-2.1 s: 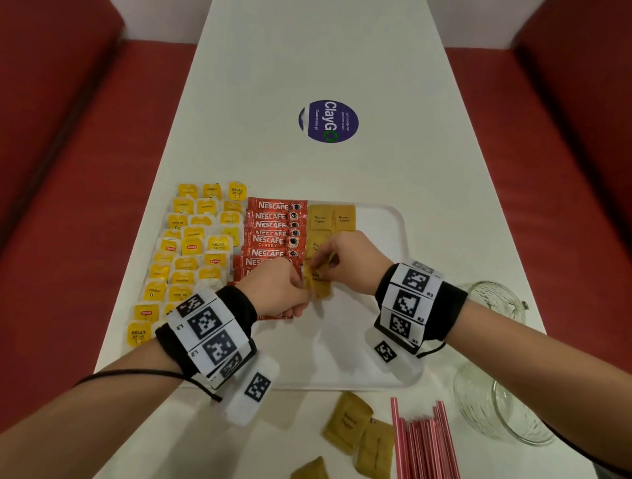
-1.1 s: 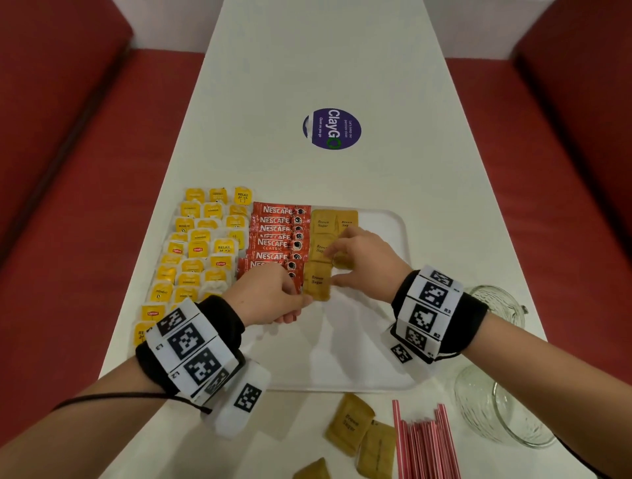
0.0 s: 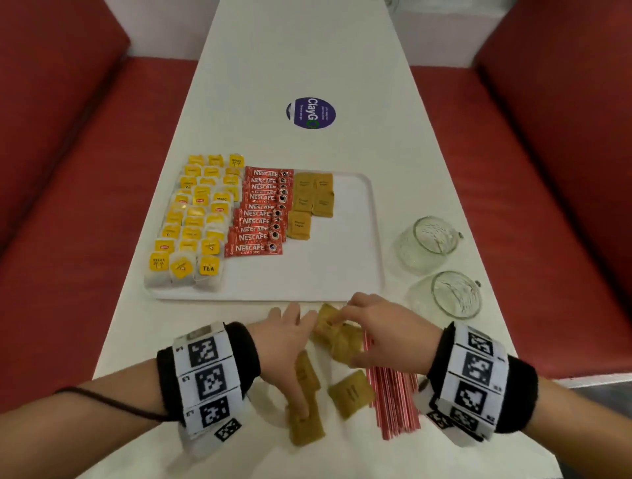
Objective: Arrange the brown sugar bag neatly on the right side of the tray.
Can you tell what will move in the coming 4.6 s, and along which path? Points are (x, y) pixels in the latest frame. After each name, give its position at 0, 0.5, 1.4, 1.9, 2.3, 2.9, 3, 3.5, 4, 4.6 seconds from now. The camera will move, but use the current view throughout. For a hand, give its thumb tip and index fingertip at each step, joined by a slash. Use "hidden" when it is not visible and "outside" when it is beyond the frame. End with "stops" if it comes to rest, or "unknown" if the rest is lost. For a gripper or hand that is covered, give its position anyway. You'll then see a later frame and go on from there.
brown sugar packet: hidden hidden hidden (320, 350) (327, 356) (344, 293) (341, 275) (323, 231) (329, 229) (322, 227)
brown sugar packet: (306, 375) (328, 365) (327, 334) (293, 314) (320, 314) (327, 321) (321, 295) (293, 228) (294, 216) (298, 230)
left hand: (307, 415)/(315, 326) (312, 407)/(324, 329) (318, 338)/(325, 338) (316, 310)/(305, 327) (324, 323)/(307, 325) (323, 323)/(316, 322) (318, 301)/(311, 301) (307, 224)/(308, 225) (323, 230)/(317, 213) (324, 237)/(316, 233)
right hand: (345, 362)/(330, 318) (334, 393)/(328, 336) (334, 341)/(328, 329) (334, 350)/(331, 337) (327, 361)/(325, 347) (348, 288)/(341, 284) (348, 270)/(338, 268) (325, 230)/(326, 220) (328, 225)/(340, 214) (319, 224)/(326, 218)

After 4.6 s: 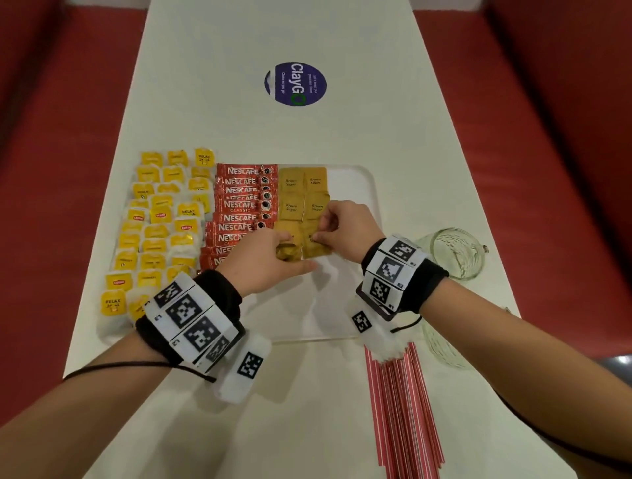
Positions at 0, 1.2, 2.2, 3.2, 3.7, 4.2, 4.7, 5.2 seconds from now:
brown sugar packet: hidden (293, 258) (287, 275) (284, 267) (287, 274) (290, 282) stops
brown sugar packet: hidden hidden hidden hidden (288, 270) (327, 287) (332, 295) (326, 280)
brown sugar packet: (287, 251) (270, 246) (267, 257) (259, 242) (275, 276) (274, 268) (289, 279) (283, 268)
left hand: (320, 260)/(309, 251) (290, 224)/(306, 228) (282, 260)/(278, 271) (279, 240)/(260, 253) (290, 216)/(318, 244) (292, 265)/(307, 278) (325, 284)/(332, 266) (317, 279)/(317, 274)
right hand: (313, 235)/(321, 230) (291, 248)/(297, 246) (297, 274)/(293, 268) (283, 287)/(274, 272) (291, 260)/(296, 246) (333, 277)/(338, 265) (342, 253)/(330, 258) (326, 276)/(326, 242)

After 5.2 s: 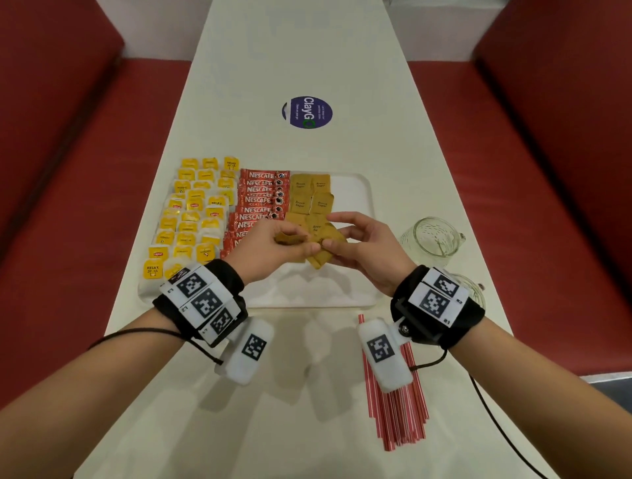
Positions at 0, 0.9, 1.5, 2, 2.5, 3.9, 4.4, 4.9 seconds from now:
brown sugar packet: hidden hidden hidden hidden (297, 227) (302, 265) (292, 274) (290, 271)
brown sugar packet: (290, 238) (306, 229) (303, 231) (296, 233) (286, 236) hidden hidden hidden
left hand: (317, 247)/(318, 245) (315, 235)/(309, 235) (316, 242)/(302, 231) (318, 243)/(306, 222) (299, 185)/(317, 221) (294, 266)/(292, 273) (289, 276)/(278, 289) (285, 264)/(261, 277)
right hand: (325, 245)/(325, 220) (327, 250)/(334, 236) (315, 249)/(319, 226) (319, 224)/(324, 208) (303, 220)/(305, 213) (315, 263)/(316, 251) (297, 258)/(293, 251) (293, 253)/(291, 247)

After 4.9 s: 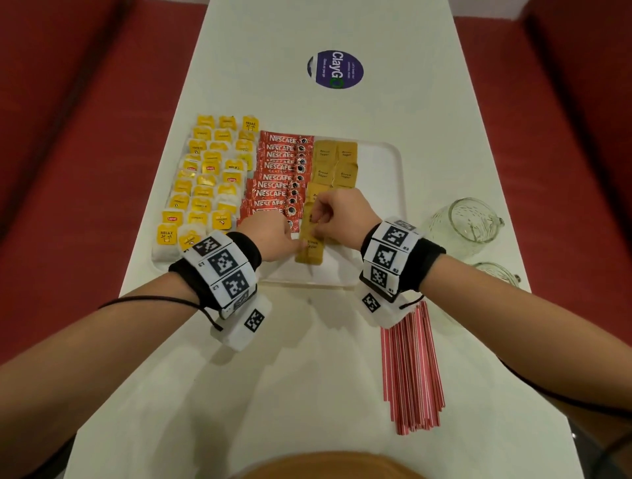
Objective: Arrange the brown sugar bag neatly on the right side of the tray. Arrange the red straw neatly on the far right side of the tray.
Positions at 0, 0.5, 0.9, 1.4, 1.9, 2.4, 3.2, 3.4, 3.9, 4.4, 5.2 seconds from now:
brown sugar packet: hidden (322, 232) (341, 240) (341, 260) (339, 253) stops
bunch of red straws: (411, 369) (411, 369) (411, 369) (411, 369) (411, 369) (411, 369) (411, 369) (411, 369) (411, 369) (410, 368) (401, 351)
left hand: (305, 239)/(280, 251) (306, 157)/(352, 218) (340, 243)/(340, 231) (334, 245)/(338, 242) (330, 237)/(333, 236) (325, 234)/(329, 236) (328, 265)/(323, 250) (336, 258)/(326, 246) (367, 300)/(367, 299) (419, 371)/(448, 361) (414, 358)/(410, 355)
right hand: (314, 227)/(313, 221) (310, 243)/(324, 249) (354, 243)/(354, 237) (347, 256)/(351, 248) (345, 248)/(354, 235) (340, 245)/(355, 233) (339, 238)/(347, 223) (349, 226)/(353, 214) (377, 248)/(372, 244) (458, 358)/(451, 350) (448, 367)/(440, 359)

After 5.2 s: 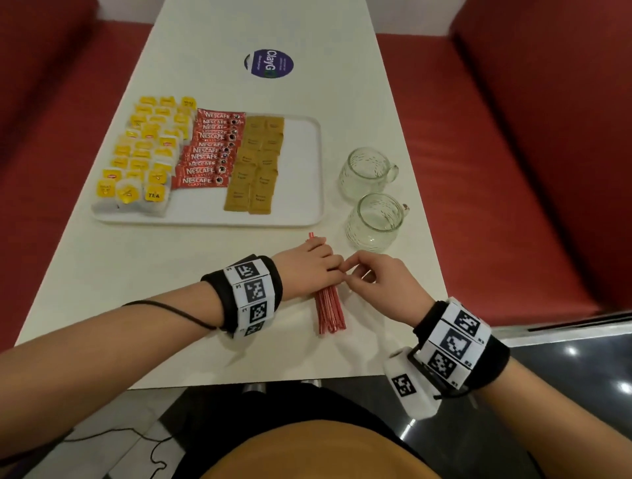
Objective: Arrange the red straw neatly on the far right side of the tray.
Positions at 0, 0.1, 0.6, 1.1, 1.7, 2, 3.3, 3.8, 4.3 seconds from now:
bunch of red straws: hidden hidden hidden hidden (296, 192) (286, 136) (299, 138) (305, 132) (304, 130)
left hand: (322, 275)/(325, 281) (307, 274)/(318, 277) (299, 279)/(313, 281) (315, 263)/(322, 265) (310, 185)/(311, 198) (299, 122)/(310, 138) (306, 124)/(306, 134) (311, 150)/(304, 157) (310, 142)/(300, 145)
right hand: (343, 273)/(339, 270) (347, 272)/(340, 268) (349, 272)/(342, 269) (349, 266)/(338, 267) (317, 181)/(319, 176) (311, 127)/(274, 153) (294, 88)/(299, 94) (331, 107)/(328, 106) (339, 131)/(331, 127)

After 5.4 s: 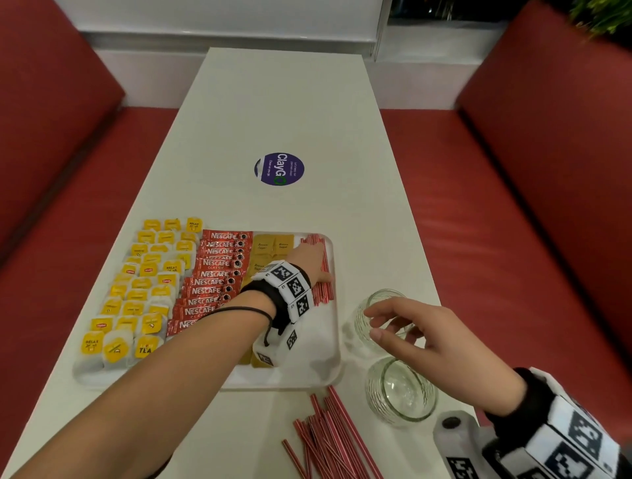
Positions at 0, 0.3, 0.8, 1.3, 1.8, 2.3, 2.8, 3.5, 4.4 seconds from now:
bunch of red straws: (333, 440) (333, 440) (347, 459) (344, 447) (333, 432) (357, 405) (334, 397) (315, 354) (326, 324)
left hand: (334, 275)/(318, 262) (339, 288)/(317, 281) outside/(372, 440) (355, 453)/(365, 432) (330, 468)/(318, 465) (343, 442)/(338, 430) (362, 430)/(367, 412) (334, 351)/(352, 336) (338, 361)/(346, 334)
right hand: (370, 332)/(361, 318) (376, 364)/(365, 348) outside outside/(379, 447) outside (352, 463)/(354, 439) (331, 388)/(317, 365) (295, 463)/(286, 314) (332, 339)/(344, 278)

